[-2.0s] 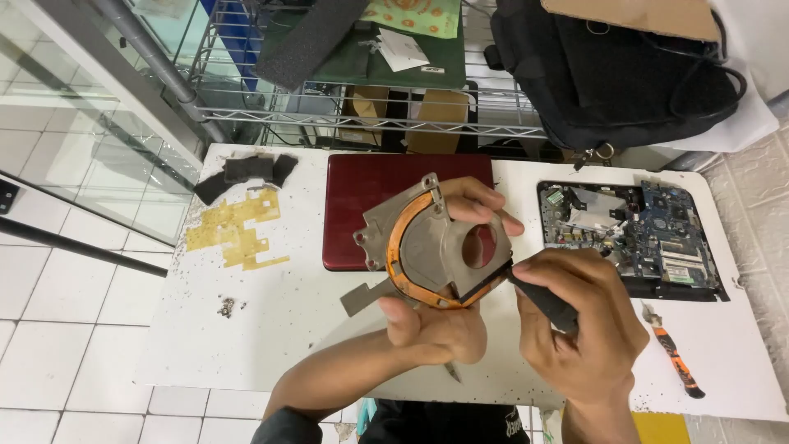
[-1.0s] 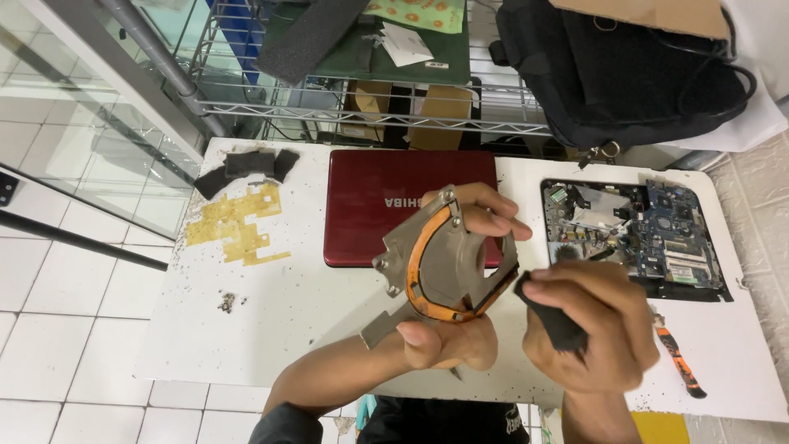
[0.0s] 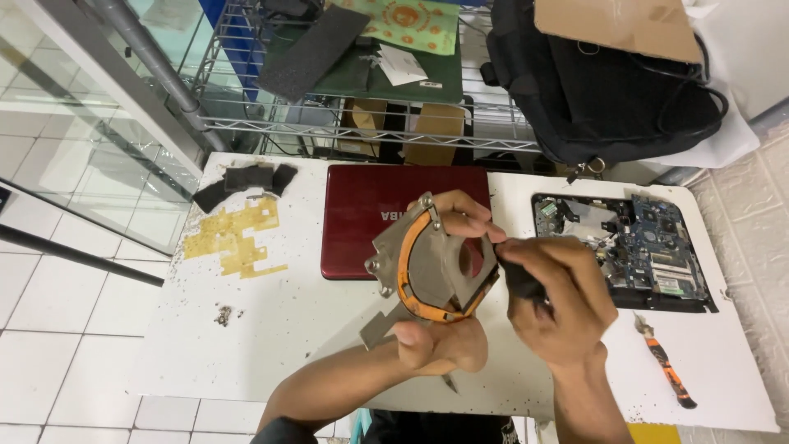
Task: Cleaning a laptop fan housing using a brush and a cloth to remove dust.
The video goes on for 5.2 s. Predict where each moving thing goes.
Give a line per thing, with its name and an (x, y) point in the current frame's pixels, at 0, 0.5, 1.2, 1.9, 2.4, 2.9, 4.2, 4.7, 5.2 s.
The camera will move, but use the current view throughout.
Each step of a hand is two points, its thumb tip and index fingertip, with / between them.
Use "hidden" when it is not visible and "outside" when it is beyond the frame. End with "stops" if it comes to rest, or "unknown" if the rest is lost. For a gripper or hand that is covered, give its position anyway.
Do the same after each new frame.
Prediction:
metal fan housing with copper heat pipe: (434, 264) (439, 258) (434, 254) (429, 247) (437, 255) stops
black foam cleaning pad: (521, 280) (509, 308) (544, 287) (523, 285) (529, 297) (533, 290) (531, 282) (529, 275) (526, 282)
left hand: (400, 325)/(473, 280) (429, 226)/(486, 282) (399, 318)/(480, 307) (386, 301)/(473, 254) (434, 292)/(477, 302) (414, 321)/(452, 344) (403, 308)/(465, 252) (406, 314)/(463, 275) (400, 311)/(472, 276)
right hand: (517, 265)/(515, 256) (500, 291)/(510, 281) (551, 282)/(539, 273) (546, 257)/(510, 264) (546, 269)/(515, 272) (553, 271)/(517, 269) (546, 264)/(519, 265) (535, 260)/(516, 263) (542, 265)/(513, 269)

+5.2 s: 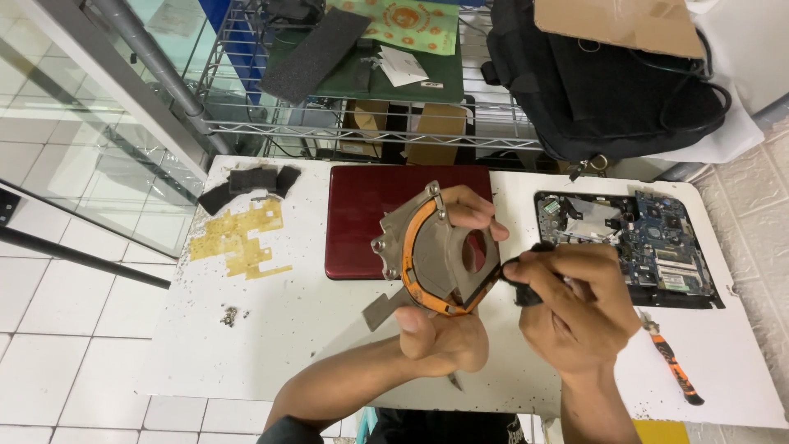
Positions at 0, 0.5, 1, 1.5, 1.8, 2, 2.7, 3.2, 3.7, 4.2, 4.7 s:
metal fan housing with copper heat pipe: (436, 253) (439, 251) (442, 253) (442, 254) (442, 252) (438, 253) (435, 255) (435, 259) (439, 249) (433, 249) (436, 237)
black foam cleaning pad: (528, 281) (531, 283) (533, 288) (535, 293) (535, 294) (534, 284) (526, 283) (527, 289) (520, 280) (517, 271) (517, 259)
left hand: (403, 312)/(475, 276) (413, 294)/(463, 285) (406, 315)/(477, 253) (406, 317)/(469, 253) (411, 318)/(479, 267) (408, 310)/(473, 233) (406, 324)/(470, 255) (396, 318)/(480, 233) (410, 299)/(470, 228) (401, 302)/(467, 225) (401, 281)/(467, 217)
right hand: (544, 263)/(515, 268) (553, 265)/(521, 265) (556, 269)/(520, 266) (549, 270)/(519, 269) (553, 273)/(521, 269) (559, 278)/(518, 263) (550, 268)/(514, 265) (540, 276)/(521, 268) (537, 260)/(509, 268) (524, 255)/(505, 257) (535, 247)/(507, 251)

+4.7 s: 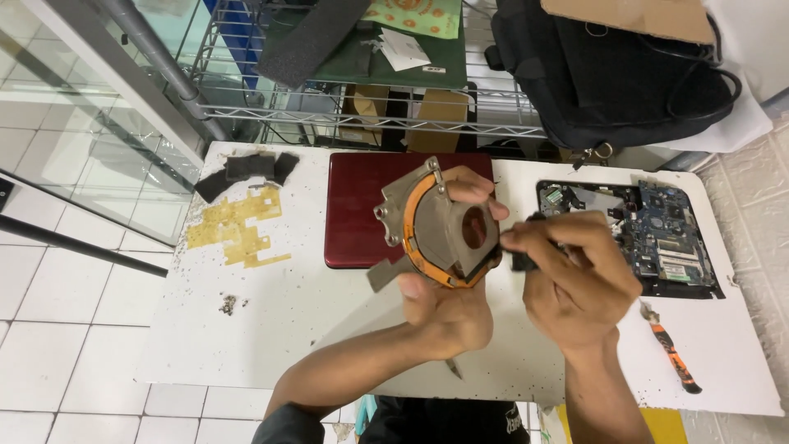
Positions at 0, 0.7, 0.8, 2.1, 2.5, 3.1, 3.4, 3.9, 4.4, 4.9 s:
metal fan housing with copper heat pipe: (441, 227) (437, 219) (438, 221) (433, 232) (501, 205) (519, 254) (533, 246) (553, 244) (547, 249) (546, 237)
black foam cleaning pad: (524, 250) (532, 264) (523, 252) hidden (586, 259) (555, 230) (568, 247) (611, 245) (574, 232) (564, 236)
left hand: (405, 272)/(474, 206) (388, 255)/(478, 197) (389, 256)/(476, 198) (384, 279)/(466, 207) (460, 157)/(563, 204) (513, 186)/(550, 270) (522, 195)/(562, 284) (533, 197)/(574, 280) (533, 201)/(570, 283) (537, 196)/(596, 252)
right hand: (543, 238)/(515, 242) (571, 239)/(517, 236) (558, 232)/(511, 232) (558, 236)/(525, 234) (589, 231)/(581, 247) (518, 235)/(523, 242) (555, 229)/(554, 236) (621, 215)/(586, 225) (590, 202)/(560, 218) (564, 218)/(559, 223)

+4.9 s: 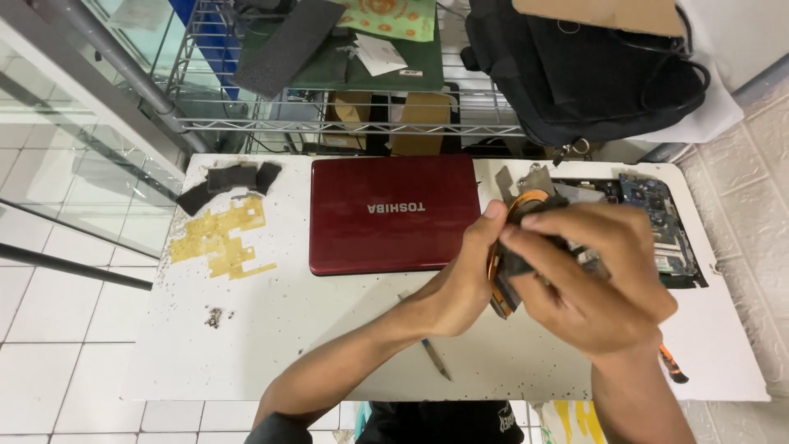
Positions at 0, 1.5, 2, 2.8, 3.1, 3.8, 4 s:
metal fan housing with copper heat pipe: (512, 237) (449, 285) (466, 288) (461, 286) (463, 292) (444, 295) (446, 301)
black foam cleaning pad: (530, 234) (549, 304) (576, 290) (584, 325) (527, 325) (529, 311) (563, 321)
left hand: (498, 197)/(563, 249) (415, 328)/(369, 257) (390, 327)/(417, 234) (453, 330)/(476, 347) (460, 337)/(477, 353) (445, 334)/(457, 362) (447, 338)/(456, 364)
right hand: (530, 216)/(523, 222) (522, 297)/(544, 325) (541, 283)/(554, 310) (560, 321)/(571, 304) (514, 306)/(530, 301) (524, 297)/(529, 295) (569, 300)/(563, 300)

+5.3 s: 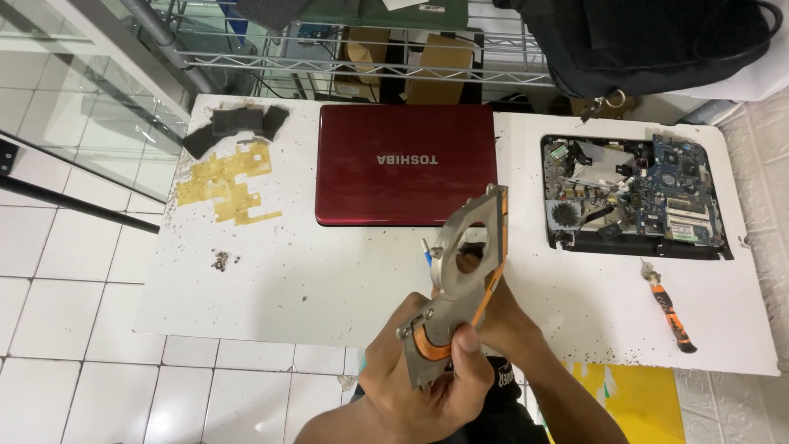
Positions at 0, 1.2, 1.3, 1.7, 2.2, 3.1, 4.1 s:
metal fan housing with copper heat pipe: (459, 286) (470, 295) (470, 294) (469, 293) (475, 295) (488, 285) (461, 279)
blue-handled craft knife: (428, 255) (610, 332) (605, 335) (599, 336) (590, 348) (592, 340) (605, 349)
left hand: (458, 326)/(457, 336) (470, 335)/(457, 368) (470, 335)/(456, 367) (467, 334)/(454, 366) (470, 330)/(461, 353) (481, 322)/(477, 307) (452, 317)/(459, 356)
right hand: (467, 281)/(460, 276) (557, 313)/(568, 291) (558, 313)/(567, 293) (555, 310)/(559, 298) (543, 310)/(556, 306) (532, 295)/(547, 294) (554, 317)/(587, 314)

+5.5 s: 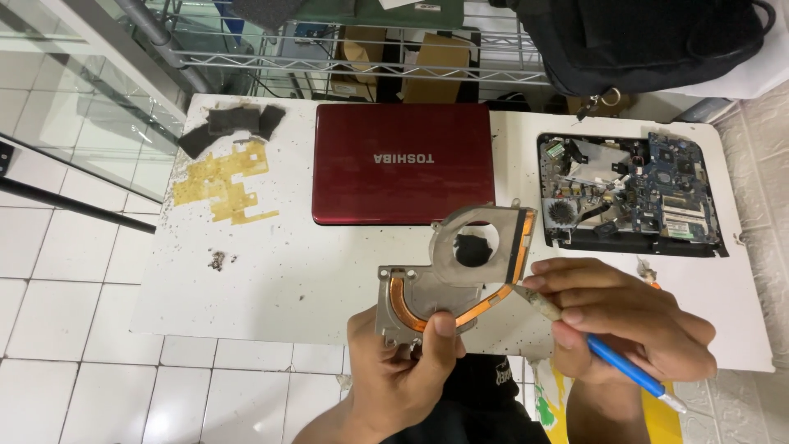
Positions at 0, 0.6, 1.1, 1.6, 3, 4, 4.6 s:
metal fan housing with copper heat pipe: (456, 277) (459, 277) (459, 279) (457, 278) (457, 256) (459, 255) (468, 258)
blue-handled craft knife: (599, 348) (600, 352) (601, 354) (596, 356) (558, 352) (574, 359) (598, 364)
left hand: (447, 315)/(450, 355) (451, 318)/(450, 355) (451, 315)/(450, 358) (450, 316)/(450, 355) (436, 278)/(446, 330) (444, 292)/(460, 312) (431, 304)/(456, 312)
right hand: (553, 322)/(576, 320) (551, 318)/(581, 317) (547, 322)/(575, 320) (545, 312)/(568, 317) (534, 336)/(554, 327) (532, 334)/(548, 321) (516, 334)/(522, 317)

